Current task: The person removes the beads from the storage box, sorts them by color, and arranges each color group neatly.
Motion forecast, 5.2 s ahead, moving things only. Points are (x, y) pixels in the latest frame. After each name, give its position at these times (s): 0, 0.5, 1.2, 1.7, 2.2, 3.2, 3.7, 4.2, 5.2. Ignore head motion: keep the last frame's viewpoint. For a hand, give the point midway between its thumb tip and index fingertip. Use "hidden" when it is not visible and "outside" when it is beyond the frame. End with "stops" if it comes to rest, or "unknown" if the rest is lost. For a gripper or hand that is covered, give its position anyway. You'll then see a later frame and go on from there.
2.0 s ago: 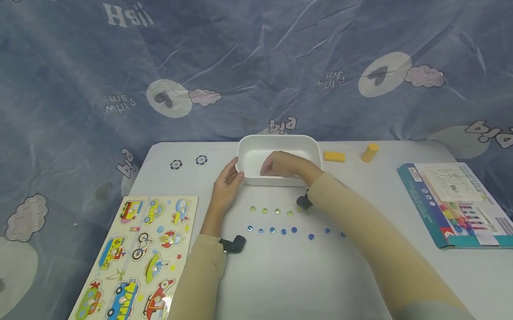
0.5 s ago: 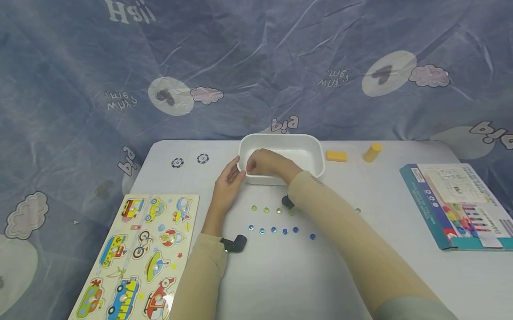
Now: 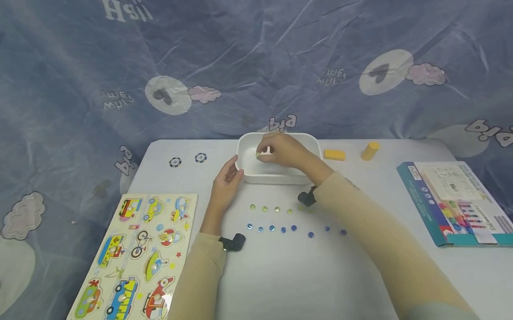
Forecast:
yellow-green glass bead: (258, 156) (330, 164) (368, 205) (369, 210) stops
yellow-green glass bead: hidden (263, 162) (263, 162) (263, 162) hidden hidden hidden (256, 168) (331, 174)
right hand: (264, 157) (335, 168) (375, 207) (375, 212) (364, 190) (267, 174) (261, 175) (262, 171) (335, 176)

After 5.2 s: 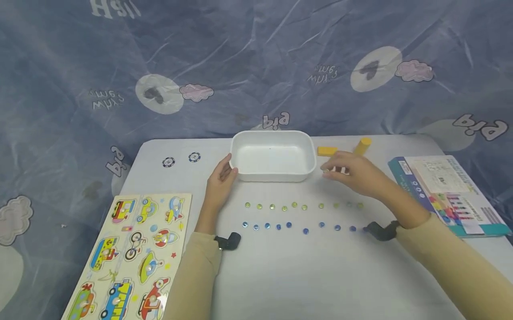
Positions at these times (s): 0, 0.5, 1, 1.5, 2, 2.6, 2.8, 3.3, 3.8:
yellow-green glass bead: (324, 171) (363, 198) (369, 208) (373, 209) stops
right hand: (328, 173) (371, 200) (374, 207) (374, 197) (311, 168) (270, 171) (264, 172) (252, 174) (255, 169)

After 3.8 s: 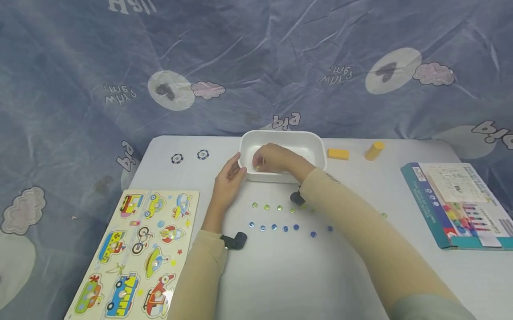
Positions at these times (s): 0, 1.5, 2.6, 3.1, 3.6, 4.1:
yellow-green glass bead: (258, 165) (392, 208) hidden hidden hidden (394, 216)
right hand: (263, 169) (397, 208) (392, 203) (307, 167) (275, 171) (257, 172)

